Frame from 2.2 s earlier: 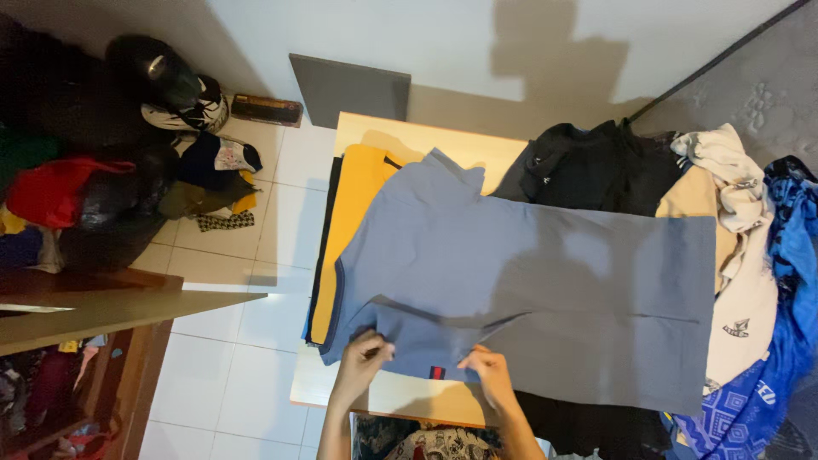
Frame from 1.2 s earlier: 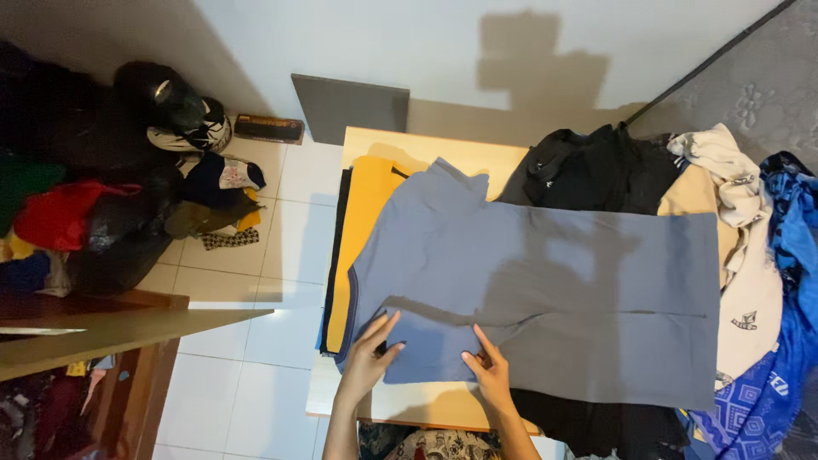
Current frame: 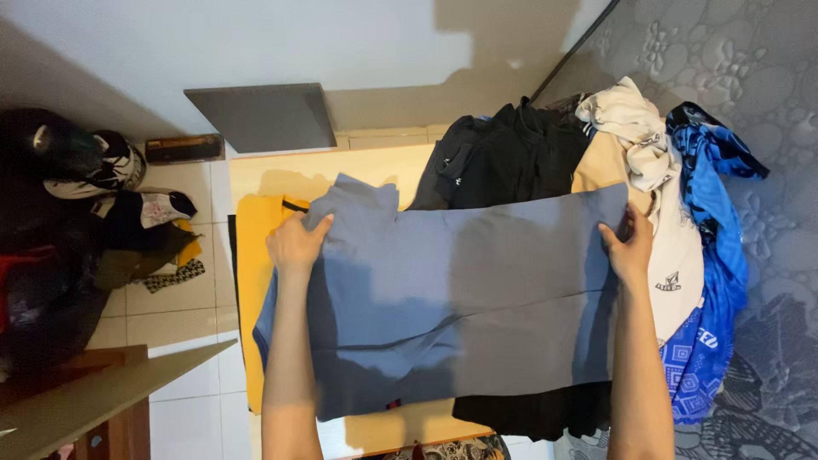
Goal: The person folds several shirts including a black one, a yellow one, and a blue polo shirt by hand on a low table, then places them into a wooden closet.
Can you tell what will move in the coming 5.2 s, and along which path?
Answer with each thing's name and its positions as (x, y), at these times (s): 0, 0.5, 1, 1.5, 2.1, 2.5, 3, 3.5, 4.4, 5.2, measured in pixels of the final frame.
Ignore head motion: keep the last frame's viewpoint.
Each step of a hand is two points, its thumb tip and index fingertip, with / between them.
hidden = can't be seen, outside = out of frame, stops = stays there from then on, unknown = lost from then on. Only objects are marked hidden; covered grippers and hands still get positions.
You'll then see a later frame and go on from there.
blue Tommy Hilfiger T-shirt: (447, 300) (452, 302) (455, 345) (450, 340) (459, 337) (458, 338) (454, 340) (454, 337) stops
left hand: (331, 220)/(304, 216) (342, 212)/(337, 200) (281, 373)/(289, 367) (333, 387)/(322, 375) (335, 392)/(350, 381) (321, 375)/(325, 337) (265, 327)/(256, 331) (262, 310)/(250, 316) (333, 372)/(341, 335) (271, 401)/(244, 390)
right hand: (600, 225)/(630, 201) (600, 213)/(610, 208) (667, 323)/(660, 314) (476, 361)/(472, 350) (430, 357)/(418, 349) (413, 347)/(405, 323) (442, 299)/(442, 278) (452, 288)/(456, 283) (406, 339)/(402, 312) (360, 349)/(353, 331)

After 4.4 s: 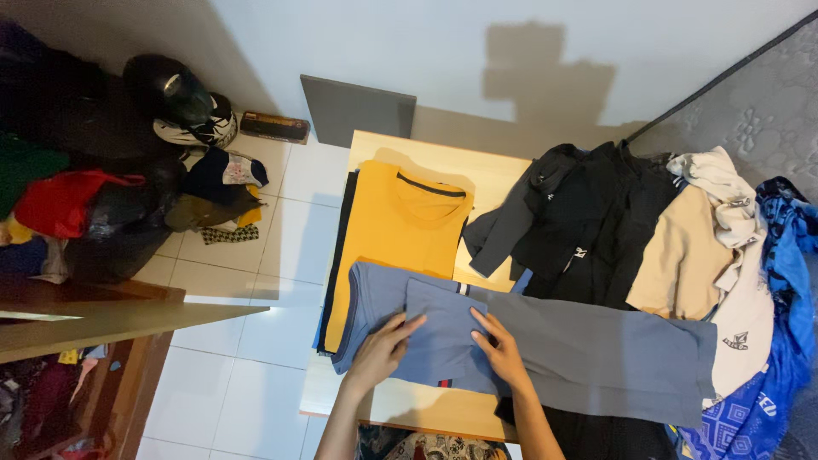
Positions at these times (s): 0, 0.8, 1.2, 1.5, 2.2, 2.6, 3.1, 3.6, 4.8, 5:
blue Tommy Hilfiger T-shirt: (518, 345) (515, 345) (508, 336) (510, 338) (527, 357) (558, 350) (576, 347) (588, 347) (593, 360) (594, 361)
left hand: (407, 345)/(422, 313) (339, 360)/(312, 345) (367, 363)/(354, 350) (386, 380)/(381, 362) (413, 329)/(406, 311) (498, 328)/(483, 275) (647, 339)/(618, 275) (616, 322)/(610, 296) (529, 319)/(504, 297) (522, 314)/(508, 298)
right hand: (473, 336)/(473, 310) (439, 330)/(437, 312) (413, 312)/(421, 298) (385, 414)/(397, 336) (419, 411)/(409, 367) (492, 423)/(479, 394) (606, 410)/(602, 383) (648, 410)/(629, 384) (609, 388)/(603, 386) (520, 429)/(503, 424)

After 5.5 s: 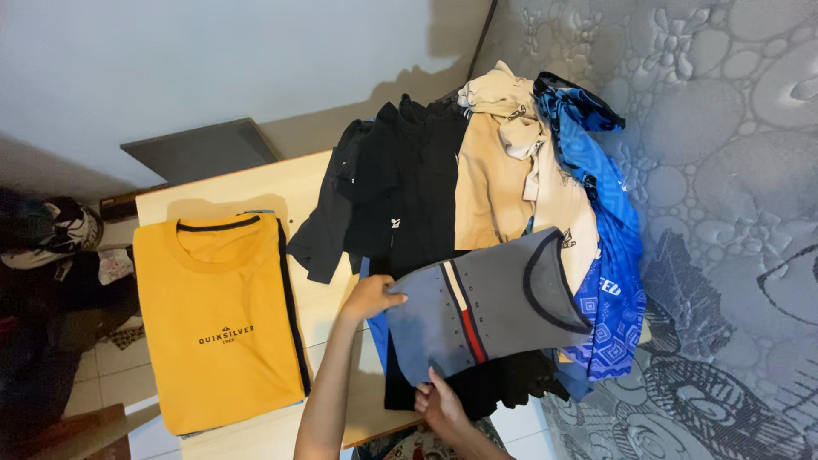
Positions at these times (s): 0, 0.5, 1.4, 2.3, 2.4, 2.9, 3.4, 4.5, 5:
blue Tommy Hilfiger T-shirt: (483, 309) (471, 361) (249, 283) (251, 296) (254, 303) (254, 303) (245, 308) (221, 313) (221, 313)
left hand: (405, 300)/(394, 287) (408, 360)/(414, 326) (215, 383)/(215, 358) (222, 373)/(207, 382) (226, 382)/(216, 390) (212, 377)/(191, 362) (201, 272)/(204, 255) (243, 313)/(221, 290) (241, 320)/(218, 298)
right hand: (432, 362)/(420, 372) (534, 388)/(514, 376) (346, 332)/(348, 326) (331, 341)/(337, 313) (317, 357)/(325, 328) (330, 328)/(331, 307) (320, 244)/(315, 236) (263, 317)/(257, 287) (288, 331)/(295, 296)

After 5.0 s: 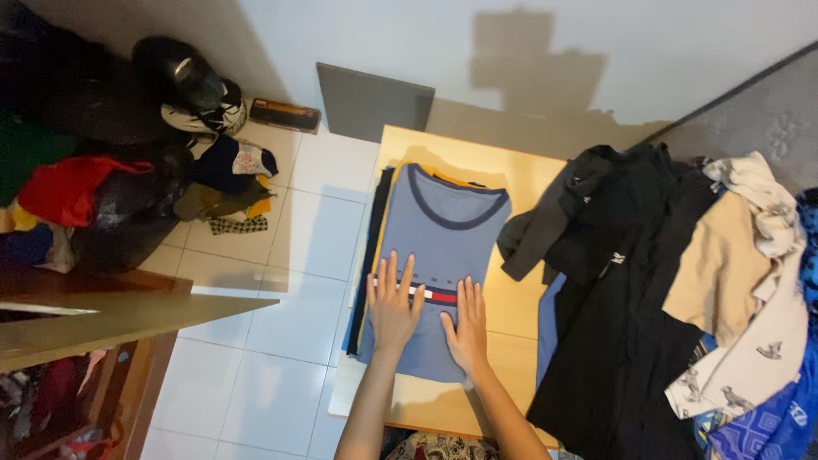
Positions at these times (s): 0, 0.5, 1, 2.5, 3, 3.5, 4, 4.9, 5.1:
blue Tommy Hilfiger T-shirt: (437, 273) (437, 273) (437, 273) (432, 273) (438, 276) (439, 271) (451, 294) (406, 441) (386, 454)
left hand: (421, 287)/(410, 258) (473, 334)/(458, 302) (558, 368)/(551, 341) (418, 366)/(407, 368) (354, 337)/(380, 329) (403, 273)/(405, 254) (404, 301)/(411, 281) outside/(358, 430) outside/(346, 446)
right hand: (443, 313)/(462, 284) (465, 374)/(469, 343) (534, 387)/(535, 371) (479, 352)/(454, 346) (478, 337)/(471, 313) (480, 290)/(473, 277) (509, 315)/(505, 294) (472, 391)/(459, 366) (449, 398)/(433, 374)

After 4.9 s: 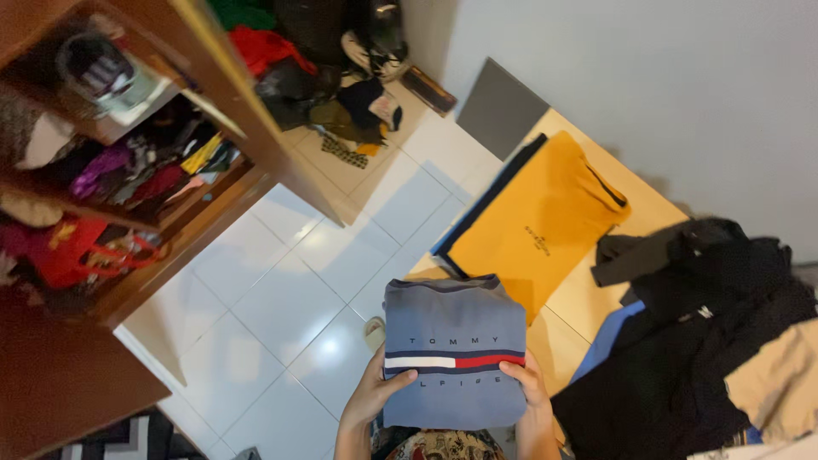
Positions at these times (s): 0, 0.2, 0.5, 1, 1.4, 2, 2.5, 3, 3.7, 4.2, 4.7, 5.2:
blue Tommy Hilfiger T-shirt: (455, 353) (435, 353) (390, 350) (307, 326) (264, 301) (217, 234) (198, 143) (110, 61) outside outside outside outside
left hand: (416, 374)/(404, 332) (398, 379)/(383, 341) (352, 380)/(339, 346) (264, 360)/(256, 330) (217, 337)/(210, 314) (169, 265)/(165, 248) (146, 172)/(129, 153) (66, 91)/(65, 73) outside outside outside outside
right hand: (506, 364)/(499, 341) (486, 356)/(477, 332) (441, 342)/(432, 325) (353, 308)/(347, 293) (310, 279)/(305, 265) (254, 211)/(254, 194) (239, 125)/(238, 114) (128, 28)/(132, 15) outside outside outside outside

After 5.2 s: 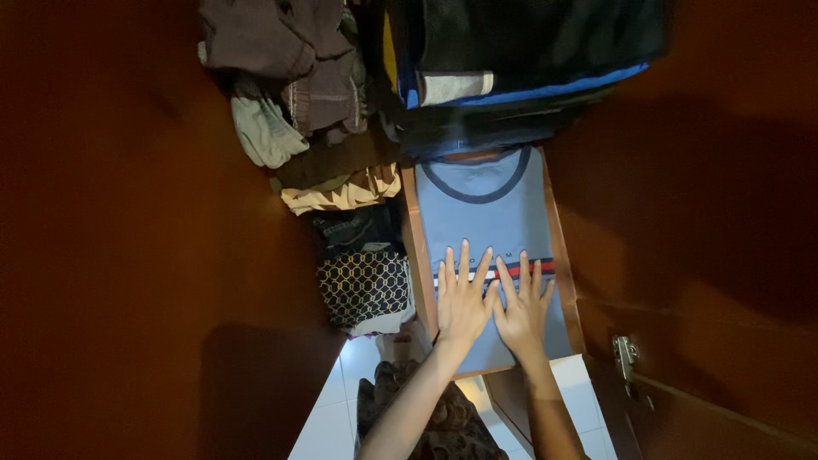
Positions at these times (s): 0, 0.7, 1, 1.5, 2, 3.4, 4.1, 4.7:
left hand: (495, 283)/(488, 249) (485, 279)/(475, 245) (483, 276)/(472, 244) (488, 356)/(473, 316) (435, 380)/(438, 353) outside/(388, 423) outside/(411, 455) outside
right hand: (491, 288)/(499, 260) (490, 296)/(502, 263) (491, 294)/(504, 262) (508, 333)/(516, 307) (499, 360)/(515, 338) (415, 439)/(425, 409) outside outside

